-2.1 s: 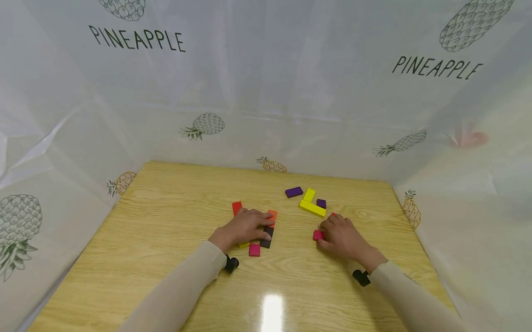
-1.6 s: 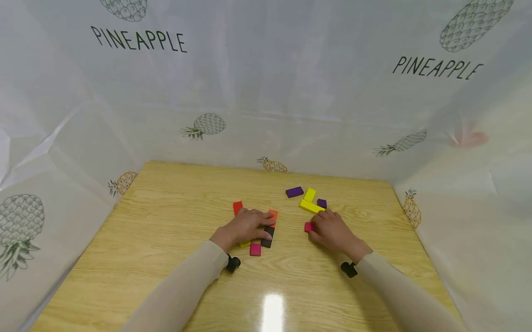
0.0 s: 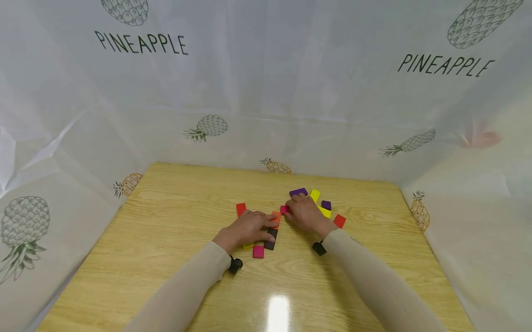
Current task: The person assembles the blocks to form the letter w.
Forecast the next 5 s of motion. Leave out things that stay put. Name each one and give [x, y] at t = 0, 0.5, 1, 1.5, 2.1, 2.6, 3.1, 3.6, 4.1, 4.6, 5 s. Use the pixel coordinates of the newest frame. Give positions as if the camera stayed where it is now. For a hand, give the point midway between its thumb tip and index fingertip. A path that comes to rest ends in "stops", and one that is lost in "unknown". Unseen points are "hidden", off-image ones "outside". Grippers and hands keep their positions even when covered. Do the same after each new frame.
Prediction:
purple rectangular block: [298, 193] [298, 193] [298, 193] [298, 193] [298, 193] [299, 194] [297, 194] [296, 194] [297, 195] [303, 205] [300, 220]
right hand: [287, 213] [288, 214] [288, 214] [288, 214] [298, 206] [302, 198] [301, 196] [300, 196] [302, 197] [307, 207] [304, 222]

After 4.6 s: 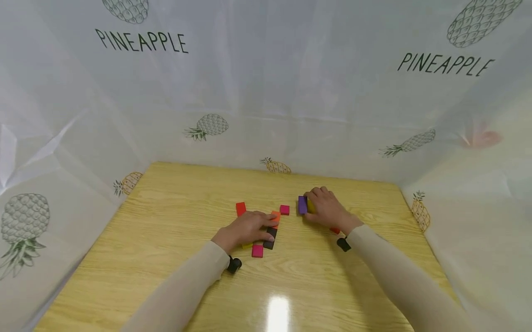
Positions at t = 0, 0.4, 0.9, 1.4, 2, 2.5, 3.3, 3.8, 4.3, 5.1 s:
purple rectangular block: [303, 205] [299, 220] [296, 224] stops
right hand: [307, 207] [304, 221] [299, 226] [297, 225] [297, 224] [297, 225] [297, 225] [297, 225] [305, 222] [334, 221]

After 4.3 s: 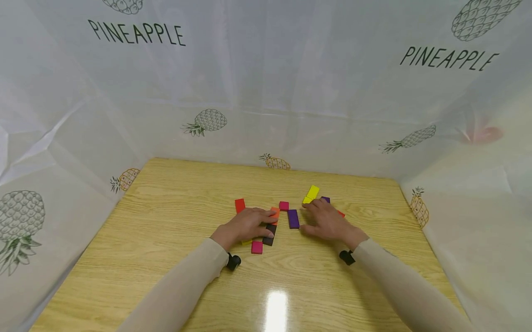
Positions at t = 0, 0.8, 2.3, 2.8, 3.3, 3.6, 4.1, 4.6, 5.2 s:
red rectangular block: [342, 216] [337, 219] [333, 219] [317, 227] [303, 237] [301, 242] [297, 242] [296, 239] [296, 238]
right hand: [305, 219] [334, 218] [340, 224] [323, 232] [308, 241] [304, 245] [300, 246] stops

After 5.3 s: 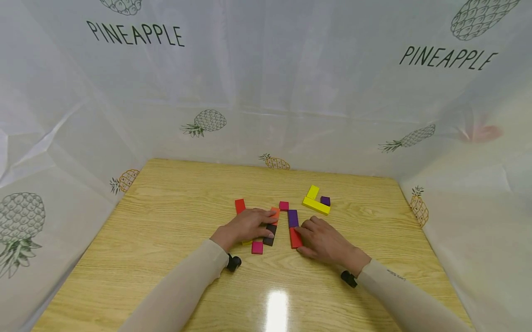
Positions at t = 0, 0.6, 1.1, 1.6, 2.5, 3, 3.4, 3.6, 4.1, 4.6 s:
right hand: [299, 242] [299, 242] [298, 242] [300, 241] [310, 237] [316, 235] [318, 231] [320, 225] [334, 203] [332, 204]

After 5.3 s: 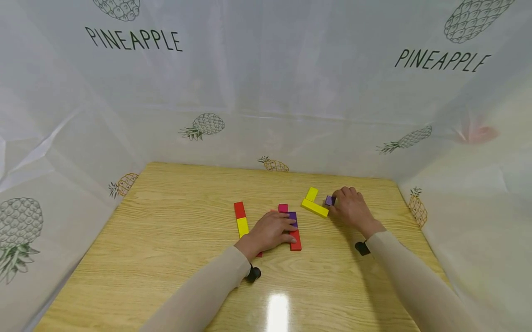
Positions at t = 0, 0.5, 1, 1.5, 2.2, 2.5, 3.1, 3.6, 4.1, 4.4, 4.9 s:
small purple square block: [330, 200] [325, 211] [316, 230] [307, 245] [305, 256] stops
right hand: [336, 205] [332, 215] [321, 233] [312, 250] [310, 261] [310, 260] [310, 259] [310, 259] [309, 260] [308, 257] [319, 218]

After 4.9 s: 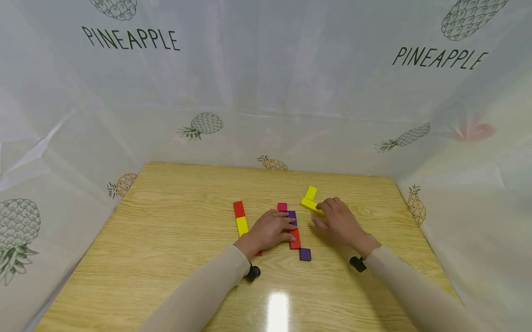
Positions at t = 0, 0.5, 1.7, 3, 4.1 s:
short yellow block: [311, 193] [311, 193] [311, 193] [307, 194] [320, 222]
long yellow block: [313, 207] [314, 207] [325, 209] hidden [326, 208]
right hand: [318, 217] [316, 197] [327, 195] [313, 196] [327, 227]

